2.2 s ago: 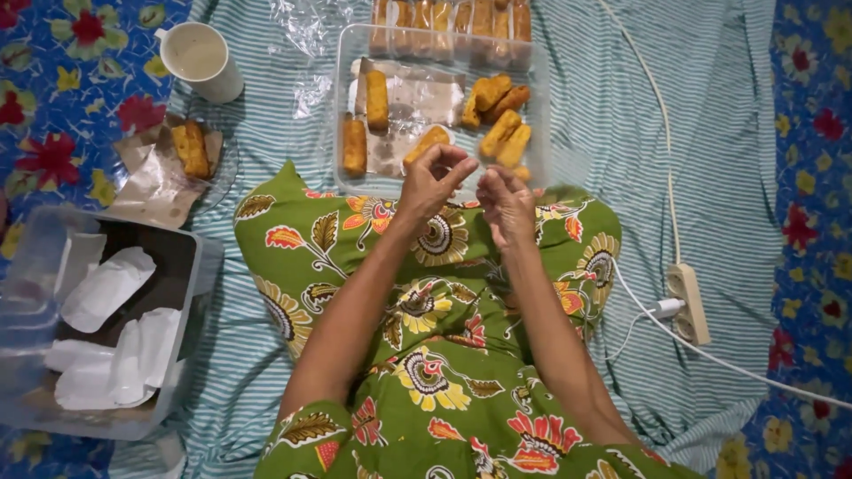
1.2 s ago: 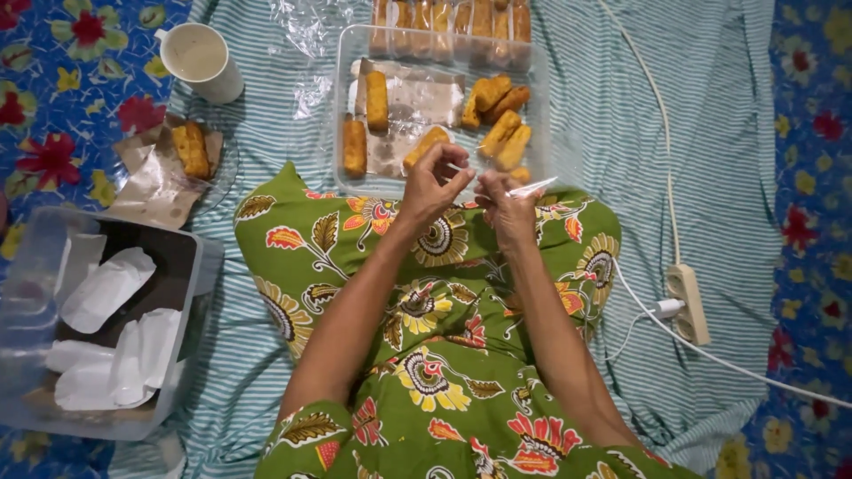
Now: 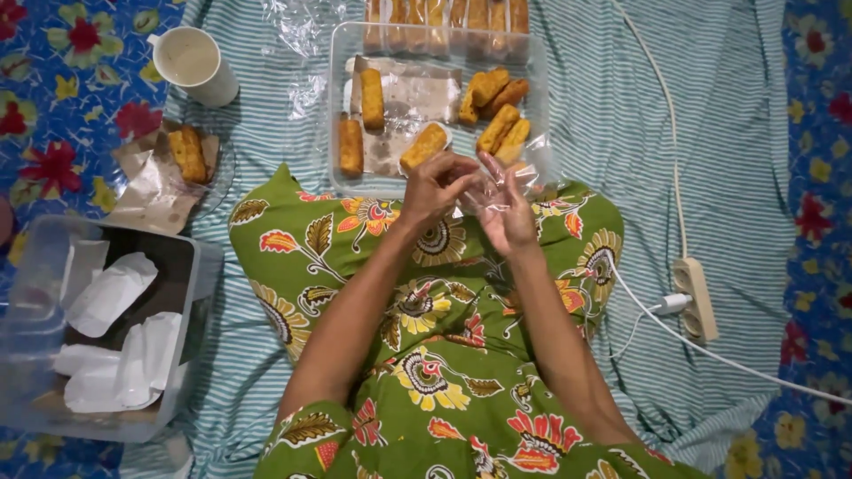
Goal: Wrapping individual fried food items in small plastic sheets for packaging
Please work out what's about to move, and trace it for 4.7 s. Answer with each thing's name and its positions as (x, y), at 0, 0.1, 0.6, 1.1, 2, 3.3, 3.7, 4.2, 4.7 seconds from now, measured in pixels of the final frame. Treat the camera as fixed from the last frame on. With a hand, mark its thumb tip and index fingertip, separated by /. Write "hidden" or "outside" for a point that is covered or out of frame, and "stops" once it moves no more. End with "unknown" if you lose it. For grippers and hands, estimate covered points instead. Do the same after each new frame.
small clear plastic wrapper: (503, 186) (503, 184) (540, 177) (517, 181) (512, 182) (531, 190) (519, 181) stops
left hand: (482, 181)/(481, 165) (483, 180)/(481, 163) (478, 180)/(477, 169) (487, 190)/(485, 176) (483, 183)/(481, 182) (492, 193)/(503, 193) (488, 184)/(488, 186) (494, 187)/(488, 184) (497, 195)/(492, 176)
right hand: (515, 169)/(486, 153) (517, 169)/(491, 151) (572, 158)/(553, 140) (536, 167)/(513, 145) (531, 167)/(514, 157) (539, 168)/(537, 170) (557, 168)/(521, 160) (510, 176)/(502, 162) (506, 179)/(501, 168)

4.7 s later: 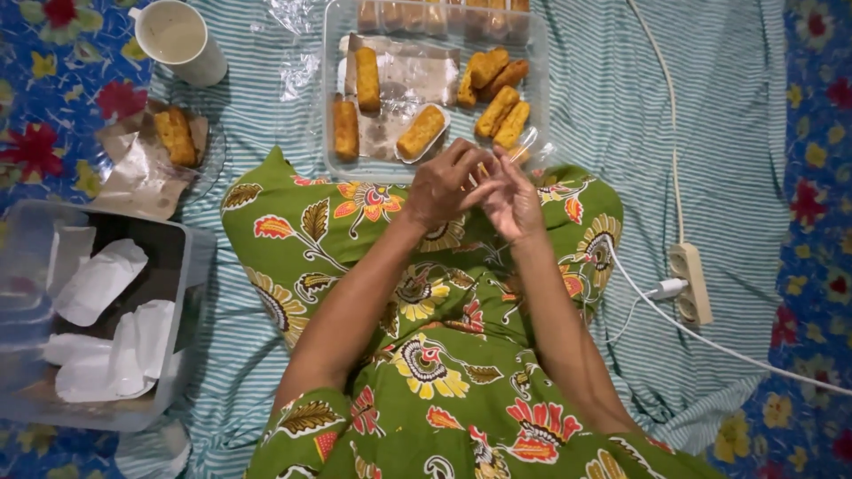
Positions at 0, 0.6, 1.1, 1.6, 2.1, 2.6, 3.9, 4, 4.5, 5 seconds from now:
fried roll in white paper liner: (422, 132) (428, 128) (423, 132) (424, 130) (453, 126) (487, 192) (500, 176) stops
small clear plastic wrapper: (516, 160) (555, 153) (562, 152) (567, 144) (584, 138) (572, 139) (566, 146) (567, 150) (560, 156) (557, 150)
left hand: (497, 180)/(492, 160) (433, 140)/(414, 110) (424, 153)/(407, 126) (424, 148)/(409, 132) (460, 151)/(451, 128) (477, 217)/(478, 186) (494, 201)/(491, 169) (496, 200)/(492, 166) (494, 202)/(491, 150) (489, 201)/(494, 164)
right hand: (506, 163)/(500, 152) (543, 149)/(537, 140) (549, 148)/(542, 136) (556, 142)/(548, 127) (572, 139)/(564, 118) (557, 135)/(549, 116) (548, 147)/(512, 134) (545, 148)/(504, 142) (507, 156)/(489, 153) (563, 146)/(532, 126)

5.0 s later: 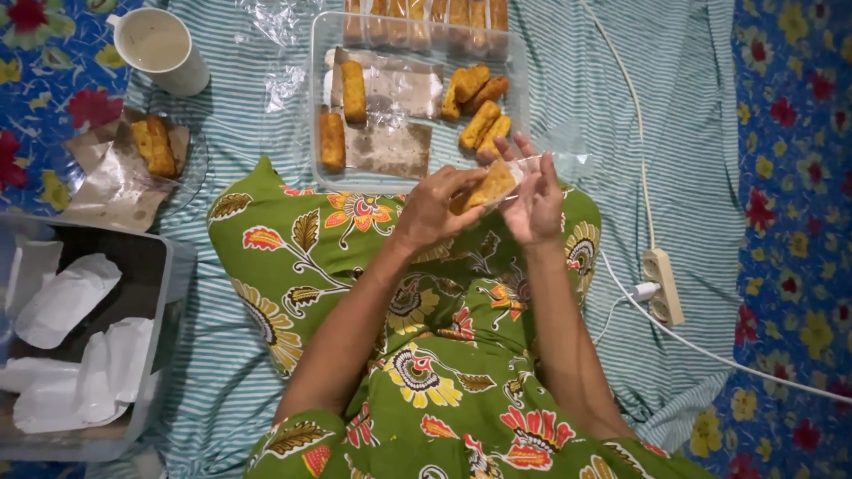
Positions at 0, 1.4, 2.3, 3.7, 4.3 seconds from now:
fried roll in white paper liner: (490, 186) (506, 184) (512, 167) stops
left hand: (479, 209)/(484, 173) (482, 208)/(484, 179) (491, 197)/(477, 163) stops
right hand: (549, 156)/(518, 137) (532, 163)/(524, 150) (498, 165)/(492, 162) (552, 151)/(524, 128) (522, 159)/(520, 139)

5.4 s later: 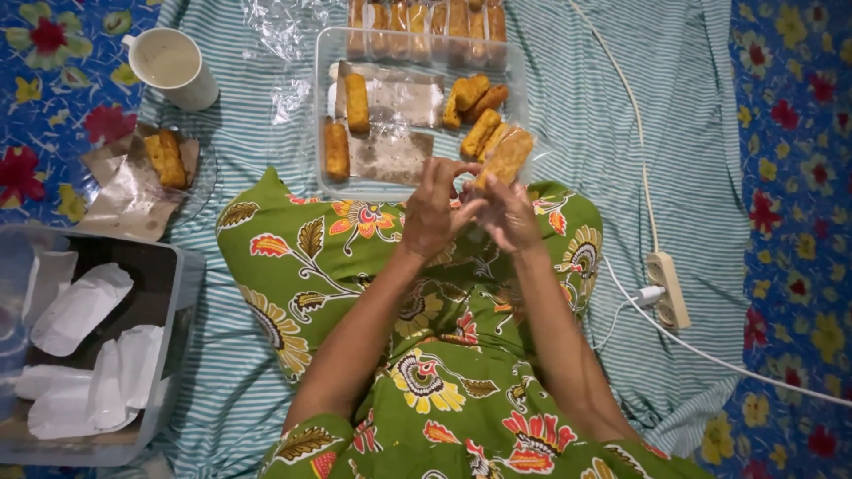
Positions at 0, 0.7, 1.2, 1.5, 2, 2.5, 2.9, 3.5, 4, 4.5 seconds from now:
fried roll in white paper liner: (505, 161) (462, 186) (458, 202) (459, 194) (454, 193) (453, 193) (453, 188) (453, 177) stops
small clear plastic wrapper: (509, 162) (467, 200) (465, 208) (467, 198) (463, 195) (461, 194) (462, 190) (463, 178) stops
left hand: (485, 199)/(471, 166) (463, 150)/(458, 142) (455, 168)/(455, 168) (443, 154)/(443, 162) (433, 153)/(435, 166) (440, 158)/(435, 174) (436, 155)/(429, 170) (428, 139)/(424, 157) (424, 145)/(420, 164) (425, 148)/(420, 165)
right hand: (493, 172)/(477, 160) (463, 221)/(459, 210) (468, 225)/(454, 200) (482, 197)/(478, 182) (481, 184)/(492, 189) (490, 177)/(506, 190) (500, 165)/(493, 179) (510, 169)/(512, 172) (507, 167)/(513, 161) (534, 156)/(529, 155)

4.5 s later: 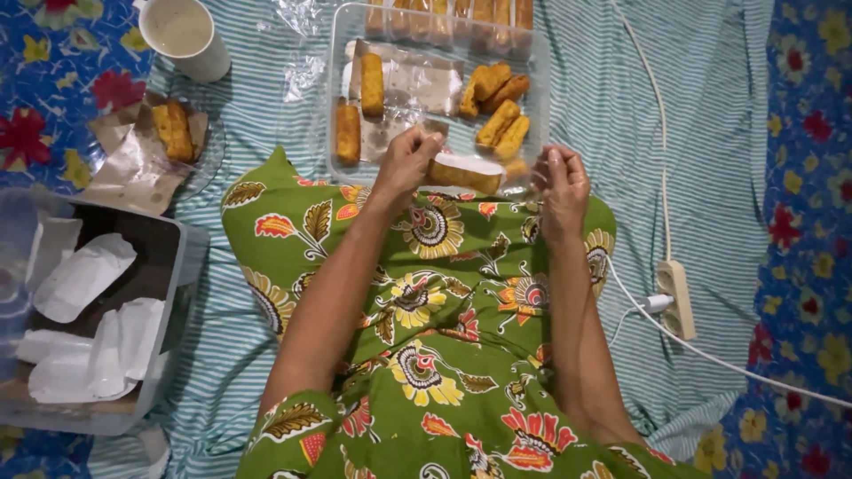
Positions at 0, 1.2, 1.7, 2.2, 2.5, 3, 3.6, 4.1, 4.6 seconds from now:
fried roll in white paper liner: (465, 174) (470, 210) (471, 210) (475, 209) (472, 207) stops
small clear plastic wrapper: (475, 176) (477, 217) (476, 217) (481, 216) (478, 214) stops
left hand: (440, 139)/(434, 155) (468, 173)/(456, 184) (469, 169)/(458, 178) (472, 174)/(461, 175) (471, 173)/(463, 177) (469, 168)/(457, 175) (470, 164)/(453, 171) (464, 164)/(449, 172) (463, 167)/(447, 172)
right hand: (553, 154)/(548, 153) (477, 209)/(485, 213) (473, 204)/(479, 212) (480, 197)/(488, 204) (486, 191)/(492, 201) (473, 191)/(484, 203) (468, 196)/(483, 208) (463, 198)/(480, 213) (465, 193)/(478, 205)

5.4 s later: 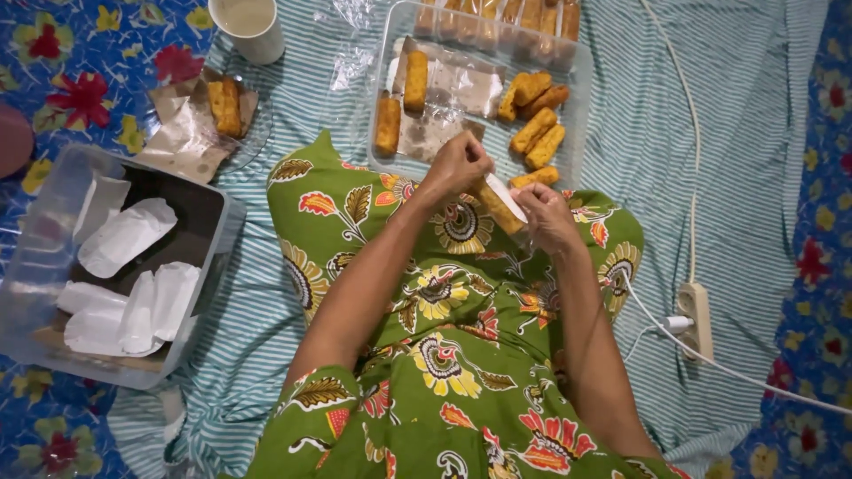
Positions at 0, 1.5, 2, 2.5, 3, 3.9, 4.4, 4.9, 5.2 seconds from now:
fried roll in white paper liner: (501, 205) (514, 204) (510, 211) (507, 219) (527, 200) (578, 168) (578, 168) (576, 177) (574, 178)
small clear plastic wrapper: (507, 213) (518, 209) (515, 221) (510, 228) (523, 214) (568, 171) (568, 171) (565, 180) (564, 179)
left hand: (495, 166)/(488, 162) (494, 214)/(508, 167) (494, 218)/(508, 173) (495, 223)/(509, 187) (494, 168)/(494, 142) (523, 177)/(524, 172) (531, 202)/(540, 178) (530, 202)/(545, 176) (532, 201)/(539, 183)
right hand: (508, 191)/(514, 193) (526, 197)/(526, 193) (526, 209)/(523, 198) (493, 237)/(495, 192) (514, 203)/(514, 185) (623, 176)/(580, 152) (621, 179)/(578, 155) (618, 183)/(572, 160) (620, 188)/(575, 161)

